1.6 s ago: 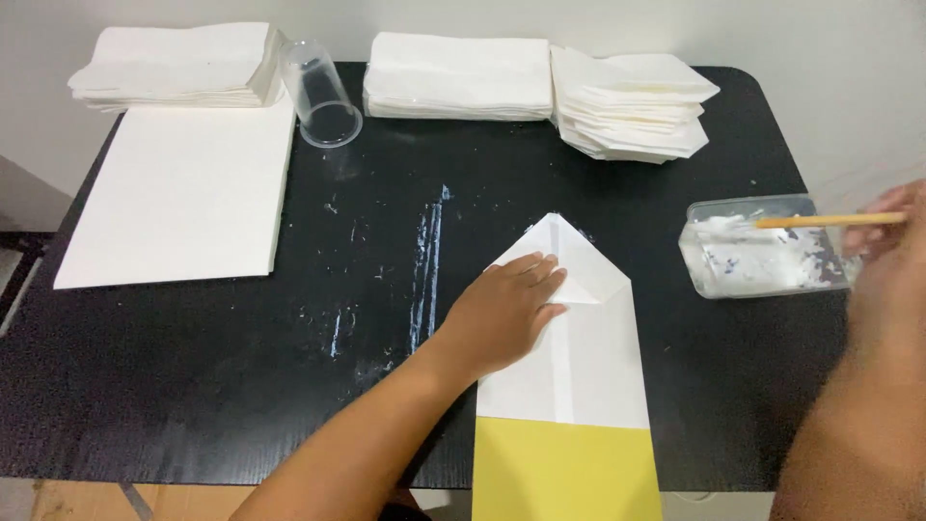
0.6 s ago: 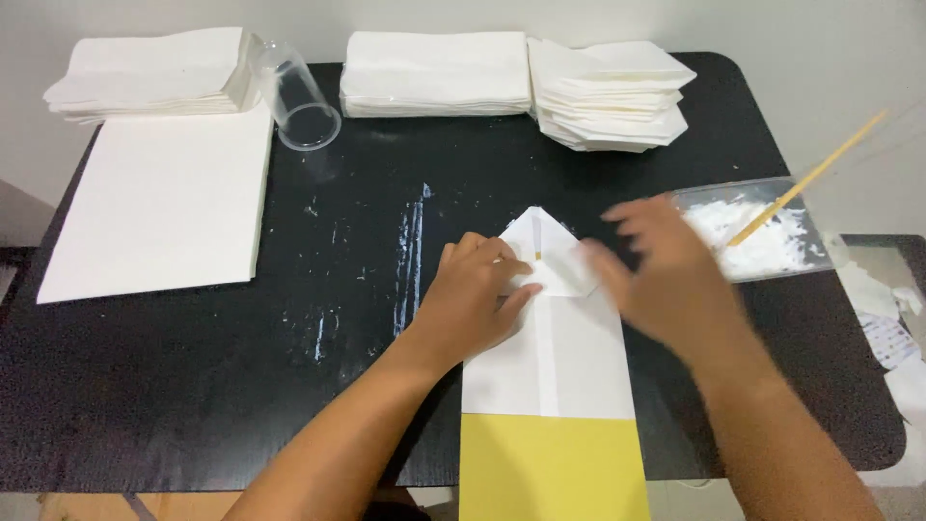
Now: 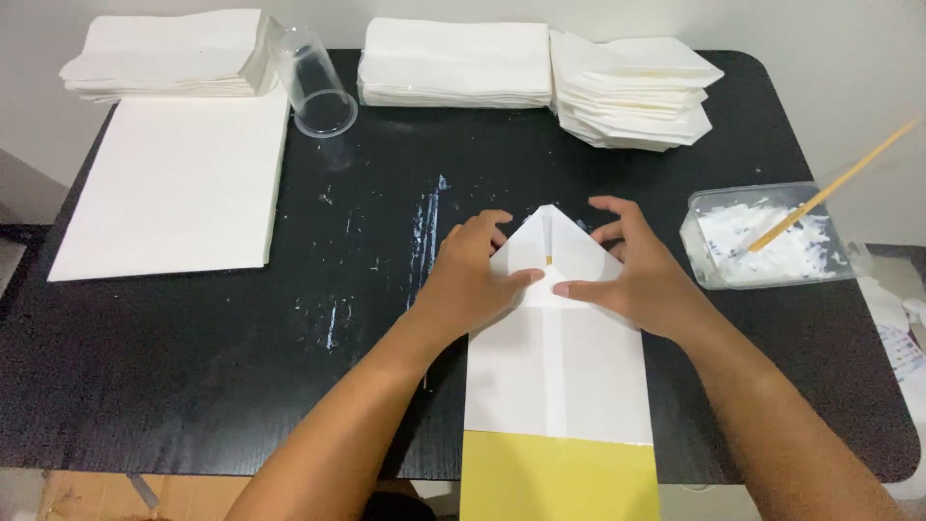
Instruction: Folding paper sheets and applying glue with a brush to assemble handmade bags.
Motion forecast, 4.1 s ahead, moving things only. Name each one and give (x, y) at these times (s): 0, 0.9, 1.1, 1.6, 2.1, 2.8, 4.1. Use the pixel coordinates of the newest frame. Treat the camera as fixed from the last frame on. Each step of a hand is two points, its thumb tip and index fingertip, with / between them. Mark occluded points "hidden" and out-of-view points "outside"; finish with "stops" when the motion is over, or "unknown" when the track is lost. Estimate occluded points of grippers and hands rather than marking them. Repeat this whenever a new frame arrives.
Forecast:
left hand: (531, 279)/(509, 223) (507, 261)/(515, 201) (524, 287)/(524, 210) (524, 310)/(531, 243) (529, 314)/(530, 236) (546, 310)/(536, 243) (509, 253)/(499, 216)
right hand: (568, 297)/(600, 207) (560, 260)/(564, 202) (559, 257)/(557, 202) (562, 257)/(553, 214) (559, 250)/(548, 215) (554, 266)/(552, 253) (559, 243)/(569, 211)

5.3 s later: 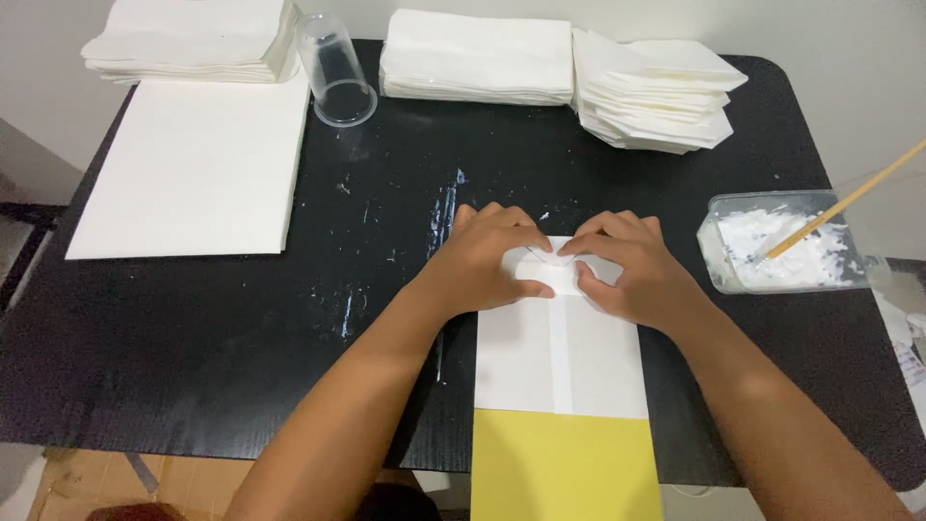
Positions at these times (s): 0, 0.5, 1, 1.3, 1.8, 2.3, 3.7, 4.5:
white paper bag: (558, 326) (558, 326) (563, 325) (561, 326) (562, 327) (562, 328) (559, 332) (565, 365)
yellow cardboard template: (563, 457) (562, 458) (568, 460) (565, 462) (567, 462) (566, 463) (564, 465) (538, 481)
left hand: (544, 299)/(548, 258) (549, 295)/(545, 262) (543, 292)/(534, 256) (547, 289)/(532, 251) (511, 249)/(499, 223) (530, 292)/(538, 269) (535, 289)/(539, 276) (554, 281)/(555, 221)
right hand: (578, 268)/(566, 258) (591, 285)/(565, 268) (588, 284)/(576, 260) (582, 283)/(577, 258) (585, 279)/(580, 247) (588, 288)/(567, 286) (580, 290)/(577, 278) (588, 300)/(596, 275)

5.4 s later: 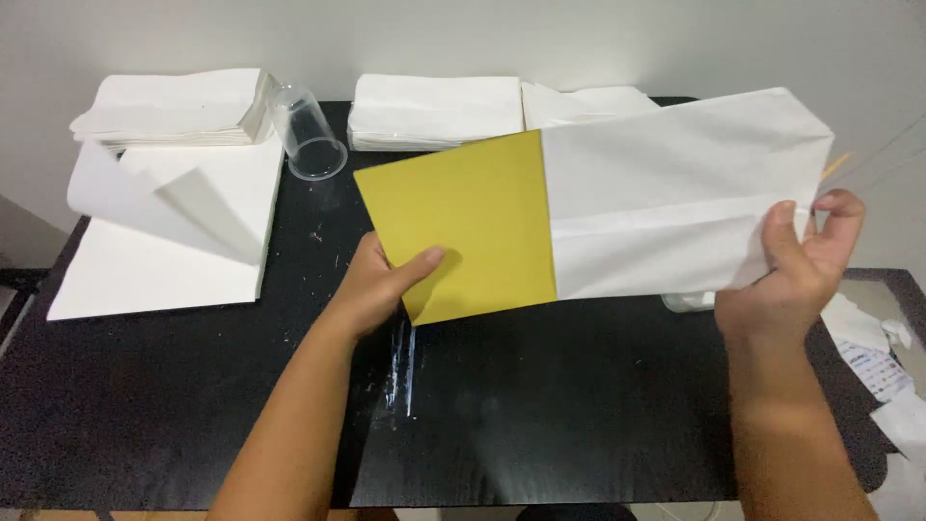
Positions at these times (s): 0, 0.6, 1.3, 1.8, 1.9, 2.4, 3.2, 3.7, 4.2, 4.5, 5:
white paper bag: (680, 200) (657, 191) (850, 142) (666, 93) (651, 95) (622, 105) (602, 101) stops
yellow cardboard template: (485, 220) (450, 212) (404, 125) (375, 99) (360, 92) (380, 102) (555, 317) (538, 330) stops
white paper sheet: (176, 203) (176, 203) (176, 203) (176, 203) (176, 203) (176, 203) (176, 203) (176, 203) (176, 223) (175, 224) (186, 224)
left hand: (437, 253)/(438, 228) (411, 235)/(407, 213) (284, 187)/(272, 161) (264, 184)/(256, 156) (253, 181)/(252, 153) (264, 172)/(268, 166) (265, 224)/(349, 177) (298, 242)/(286, 206) (184, 309)/(198, 292) (160, 289)/(165, 259) (174, 240)/(144, 252)
right hand: (776, 207)/(818, 210) (750, 203)/(758, 216) outside/(915, 166) (681, 110)/(701, 85) (636, 103)/(669, 94) (605, 114)/(636, 106) (594, 228)/(582, 236) (542, 256)/(572, 228) (535, 258)/(535, 239) (534, 257)/(534, 244) (544, 260)/(533, 244)

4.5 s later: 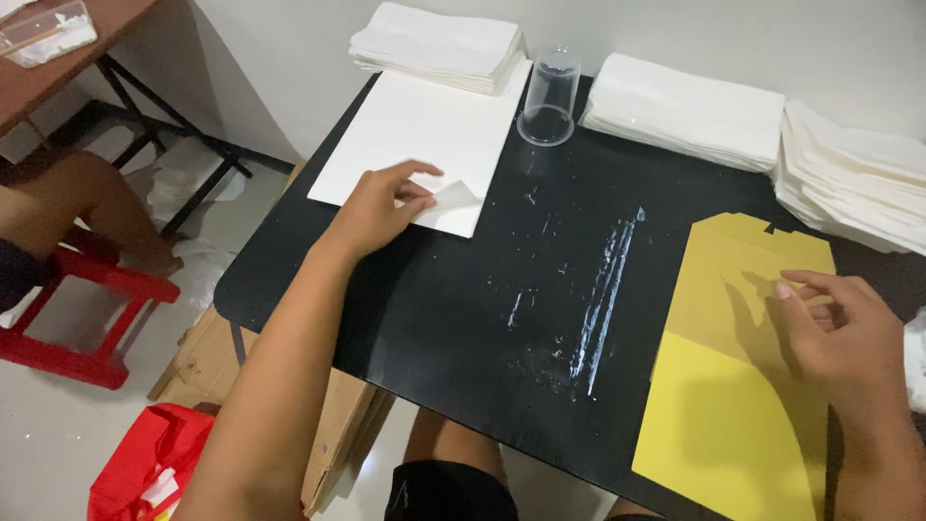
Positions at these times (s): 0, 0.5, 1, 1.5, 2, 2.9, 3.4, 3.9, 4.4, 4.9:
white paper sheet: (422, 148) (426, 149) (400, 141) (408, 141) (383, 133) (516, 150) (720, 209) (779, 437) (655, 409) (800, 376)
left hand: (428, 202)/(441, 178) (448, 164)/(427, 166) (448, 207)/(461, 178) (424, 202)/(445, 183) (368, 174)/(395, 150) (314, 19)/(310, 9) (555, 104)/(540, 103) (669, 222)/(650, 215) (753, 299)/(715, 324) (732, 241)/(720, 219)
right hand: (784, 290)/(785, 277) (794, 297)/(787, 276) (466, 119)/(463, 93) (468, 90)/(467, 102) (479, 70)/(473, 86) (663, 223)/(666, 182) unknown

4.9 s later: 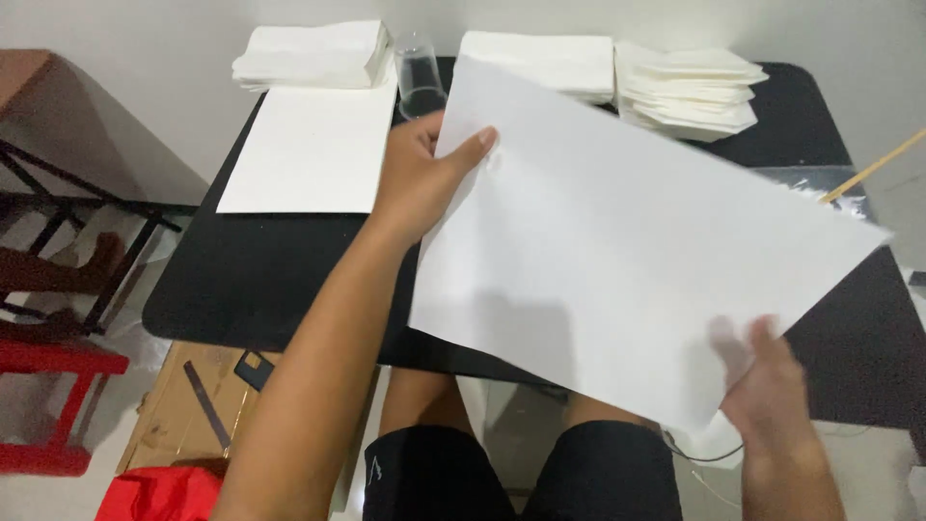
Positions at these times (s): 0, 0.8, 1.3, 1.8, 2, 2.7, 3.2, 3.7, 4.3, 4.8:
yellow cardboard template: (603, 208) (620, 271) (608, 292) (513, 422) (519, 382) (548, 290) (539, 292) (561, 303) stops
white paper sheet: (615, 239) (773, 173) (768, 175) (678, 172) (629, 152) (635, 203) (626, 221) (485, 198) stops
left hand: (491, 130)/(494, 122) (585, 369)/(588, 323) (561, 347)/(577, 334) (248, 502)/(276, 467) (196, 481)/(229, 422) (511, 380)/(520, 372) (497, 391)/(506, 383) (526, 409)/(534, 388) (535, 396)/(544, 380) (528, 401)/(539, 381)
right hand: (759, 313)/(734, 308) (902, 259)/(877, 272) (892, 253)/(885, 253) (779, 199)/(786, 187) (722, 205)/(726, 209) (678, 219)/(732, 154) (623, 231)/(609, 192) (644, 216)/(623, 188) (647, 215)/(634, 187) (646, 214)/(634, 185)

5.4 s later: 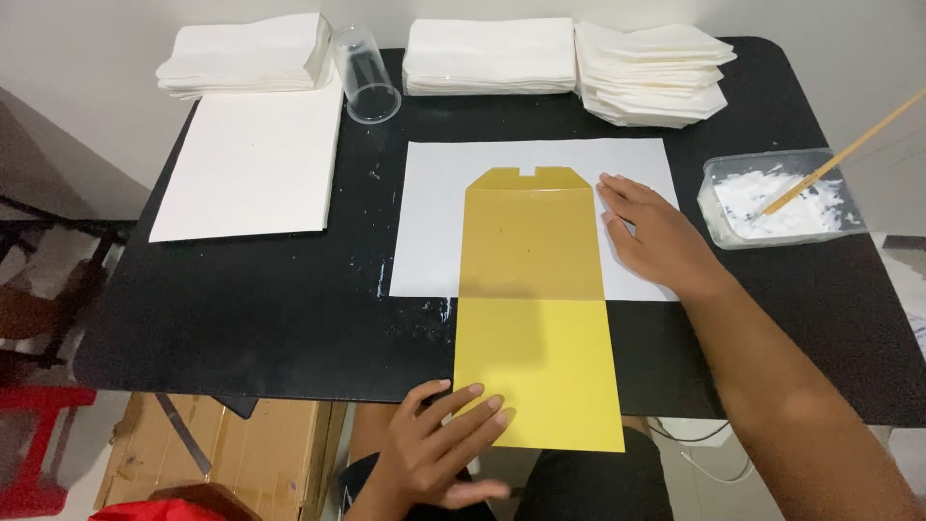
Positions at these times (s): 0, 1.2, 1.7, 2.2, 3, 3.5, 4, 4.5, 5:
white paper sheet: (434, 217) (602, 217) (601, 208) (594, 205) (417, 207) (519, 245) (521, 219) (523, 217) (532, 214)
left hand: (511, 483)/(505, 418) (560, 254)/(541, 188) (557, 254)/(541, 190) (555, 256)/(538, 190) (520, 216)/(534, 195) (513, 179)/(517, 153) (526, 217)/(530, 169) (520, 218)/(526, 195) (513, 219)/(528, 192)
right hand: (610, 218)/(600, 186) (610, 210)/(637, 177) (632, 208)/(685, 163) (654, 194)/(709, 130) (546, 202)/(534, 157) (516, 205)/(536, 144) (540, 179)/(565, 117) (577, 221)/(578, 174) (566, 332)/(587, 279)

